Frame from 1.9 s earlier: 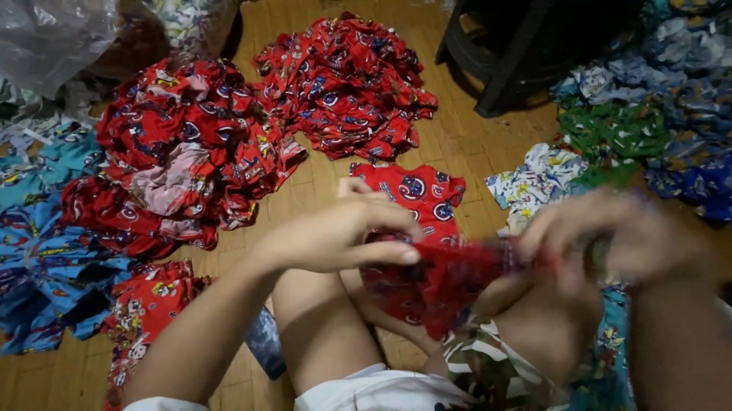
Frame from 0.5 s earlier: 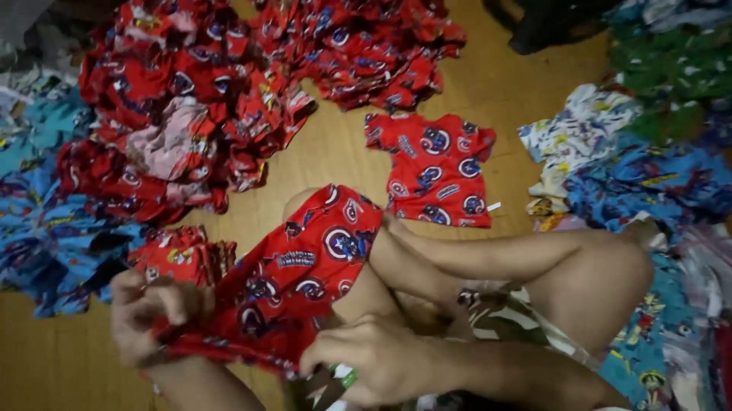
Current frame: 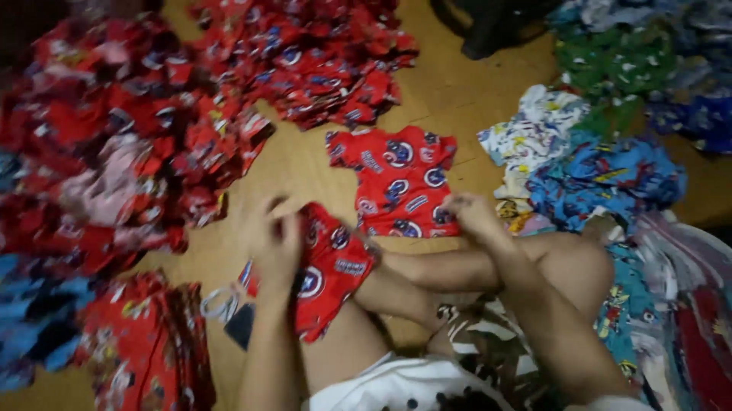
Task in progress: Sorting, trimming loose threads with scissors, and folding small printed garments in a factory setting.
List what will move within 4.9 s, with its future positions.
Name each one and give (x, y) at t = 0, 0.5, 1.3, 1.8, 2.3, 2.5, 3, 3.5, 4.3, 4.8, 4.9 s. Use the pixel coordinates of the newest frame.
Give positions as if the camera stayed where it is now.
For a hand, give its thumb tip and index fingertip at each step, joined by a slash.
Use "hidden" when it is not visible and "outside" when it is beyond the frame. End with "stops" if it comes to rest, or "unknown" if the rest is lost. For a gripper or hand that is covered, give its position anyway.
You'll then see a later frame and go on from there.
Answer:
red Captain America shorts: (320, 268) (365, 223) (407, 180) (400, 159) hidden hidden hidden hidden hidden hidden hidden
red Captain America T-shirt: (397, 183) (417, 173) (407, 231) (402, 188) (396, 153) (407, 154) (182, 228) (124, 371) stops
right hand: (444, 205)/(443, 202) (463, 155)/(470, 157) (467, 190)/(469, 200) (465, 183)/(470, 186) (452, 156)/(478, 164) (437, 165)/(438, 177) (222, 169)/(221, 163) (145, 264)/(141, 248) (452, 189)/(454, 190) (445, 198)/(453, 193) (446, 199)/(456, 194)

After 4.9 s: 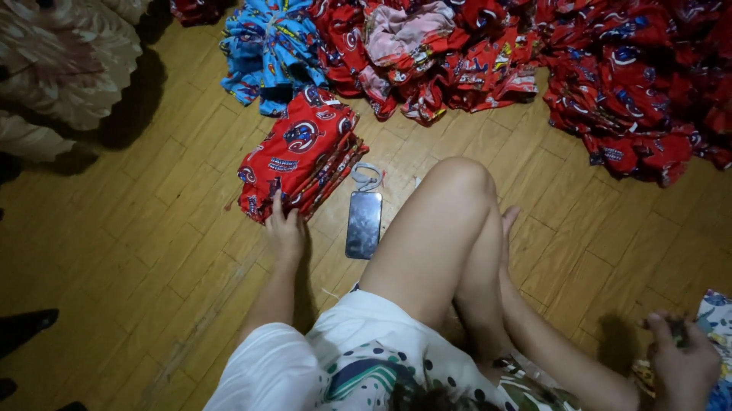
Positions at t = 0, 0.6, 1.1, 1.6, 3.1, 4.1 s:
red Captain America T-shirt: hidden hidden hidden hidden outside (469, 255)
green-handled thread snips: (677, 331) (677, 336) (671, 336) (666, 347) (677, 343) (519, 287)
left hand: (302, 215)/(297, 212) (324, 151)/(314, 127) (412, 127)/(408, 109) (584, 90)/(589, 81) outside (546, 235)/(557, 234)
right hand: (646, 317)/(661, 325) (646, 327)/(662, 327) (658, 336)/(670, 339) (657, 341)/(663, 337) (657, 326)/(681, 328) (500, 275)/(510, 273)

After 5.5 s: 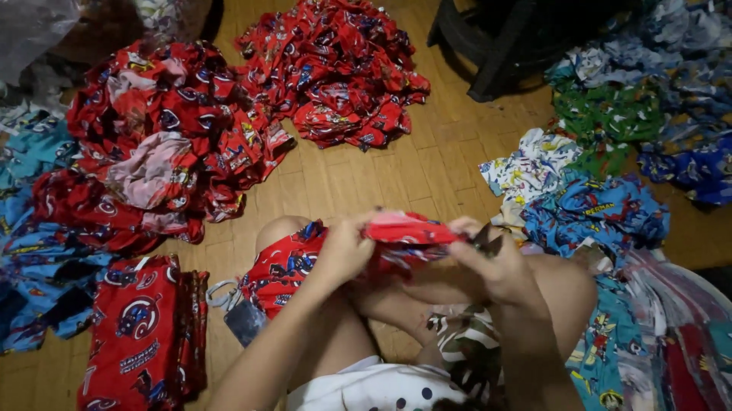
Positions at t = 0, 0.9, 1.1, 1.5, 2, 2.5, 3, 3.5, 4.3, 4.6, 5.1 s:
red Captain America T-shirt: (406, 240) (387, 228) (389, 231) (390, 234) (418, 290) (418, 249) (409, 246) (419, 274) (388, 224) (389, 227) (392, 234)
green-handled thread snips: (486, 242) (455, 250) (451, 247) (470, 249) (486, 249) (502, 249) (489, 250) (470, 242) (457, 250) (457, 253) (477, 248)
left hand: (381, 233)/(397, 224) (409, 232)/(392, 222) (417, 240)/(398, 227) (416, 243)/(401, 234) (336, 241)/(380, 281) (380, 237)/(377, 222) (377, 216)/(367, 219) (390, 229)/(409, 243) (420, 248)/(398, 224) (426, 257)/(402, 229) (425, 268)/(408, 241)
right hand: (449, 244)/(438, 236) (432, 256)/(442, 227) (423, 256)/(435, 231) (446, 246)/(452, 232) (497, 224)/(507, 209) (460, 262)/(461, 249) (441, 262)/(450, 241) (458, 236)/(457, 253) (430, 263)/(447, 234) (428, 261)/(441, 237) (441, 258)/(450, 239)

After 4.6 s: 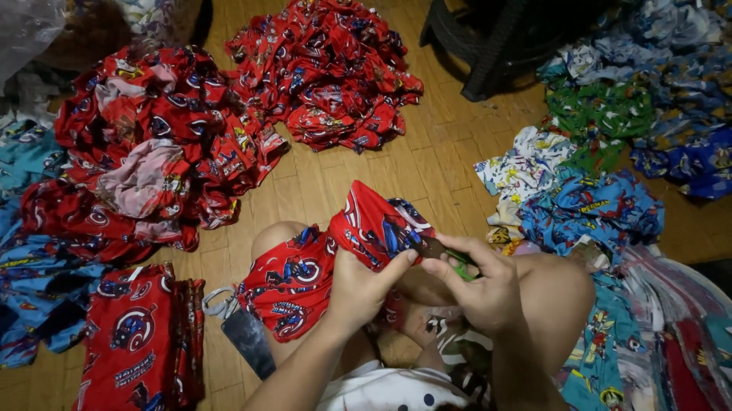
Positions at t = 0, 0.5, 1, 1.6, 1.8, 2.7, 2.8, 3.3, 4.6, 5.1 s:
red Captain America shorts: (287, 283) (287, 283) (287, 283) (287, 283) (287, 283) (287, 283) (287, 283) (287, 283) (377, 344) (376, 311)
red Captain America T-shirt: (381, 231) (380, 238) (304, 276) (280, 299) (279, 298) (428, 141) (425, 153) (385, 212) stops
green-handled thread snips: (448, 256) (468, 250) (423, 200) (368, 291) (396, 246) (546, 133) (531, 163) (452, 235) (449, 230) (435, 271)
left hand: (417, 261)/(393, 233) (416, 272)/(399, 245) (278, 230)/(267, 201) (284, 361)/(282, 360) (246, 361)/(253, 355) (340, 130)/(358, 124) (340, 158)/(355, 155) (239, 330)/(251, 334) (374, 308)/(377, 255) (390, 290)/(384, 236)
right hand: (420, 264)/(432, 240) (432, 260)/(440, 241) (409, 209)/(411, 197) (362, 300)/(358, 288) (385, 259)/(381, 256) (521, 148)/(525, 141) (509, 174)/(513, 174) (441, 244)/(443, 233) (411, 249)/(405, 206) (413, 288)/(417, 256)

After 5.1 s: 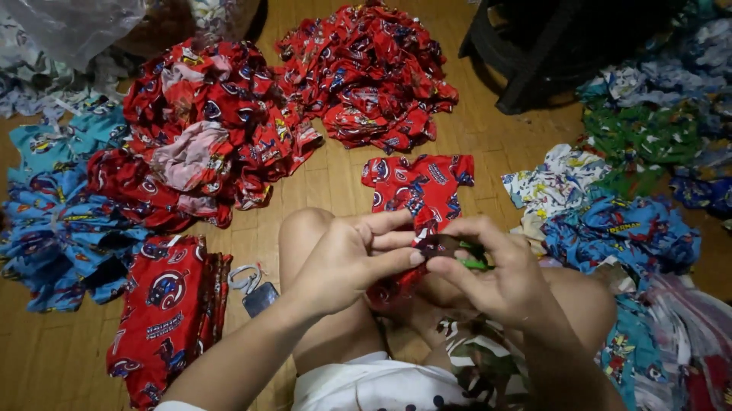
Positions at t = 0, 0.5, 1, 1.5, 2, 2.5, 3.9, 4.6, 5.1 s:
red Captain America shorts: (400, 274) (437, 302) (447, 225) (451, 204) (370, 223) (322, 279) (417, 189) hidden hidden
red Captain America T-shirt: (420, 188) (420, 188) (420, 188) (420, 188) (420, 188) (420, 188) (420, 226) (423, 167) (397, 174)
green-handled thread snips: (460, 252) (512, 273) (543, 219) (573, 166) (409, 317) (364, 322) hidden (479, 178) (441, 202)
left hand: (413, 264)/(413, 216) (443, 318)/(431, 311) (370, 216)/(371, 204) (414, 157)/(408, 146) (283, 204)/(278, 161) (263, 257)/(251, 230) (381, 211)/(372, 213) (369, 170)/(362, 175) (375, 162)/(355, 162)
right hand: (436, 267)/(443, 236) (501, 323)/(474, 282) (566, 230)/(554, 220) (534, 178)/(545, 156) (386, 314)/(380, 298) (355, 345)/(349, 319) (458, 236)/(470, 234) (473, 160)/(476, 161) (430, 181)/(436, 185)

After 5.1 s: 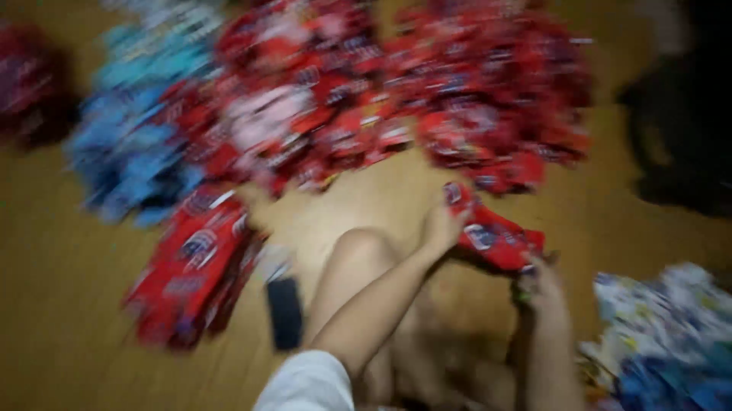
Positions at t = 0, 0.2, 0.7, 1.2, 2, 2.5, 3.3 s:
red Captain America T-shirt: (492, 234) (401, 219) (164, 272) (185, 274) stops
red Paw Patrol garment: (269, 120) (269, 120) (269, 120) (275, 136) (390, 295) (364, 296) (447, 366)
green-handled thread snips: (526, 285) (472, 244) (242, 207) (320, 223) (560, 270) (545, 337) outside
left hand: (472, 212)/(449, 198) (369, 203)/(335, 180) (146, 323)/(111, 318) (156, 292)/(135, 287) (304, 271)/(306, 299) (290, 296)/(302, 294) (419, 376)/(431, 373)
right hand: (525, 256)/(529, 263) (454, 205)/(464, 208) (234, 221)/(240, 206) (298, 146)/(298, 133) (504, 237)/(525, 239) (376, 345)/(389, 340) (530, 406)/outside

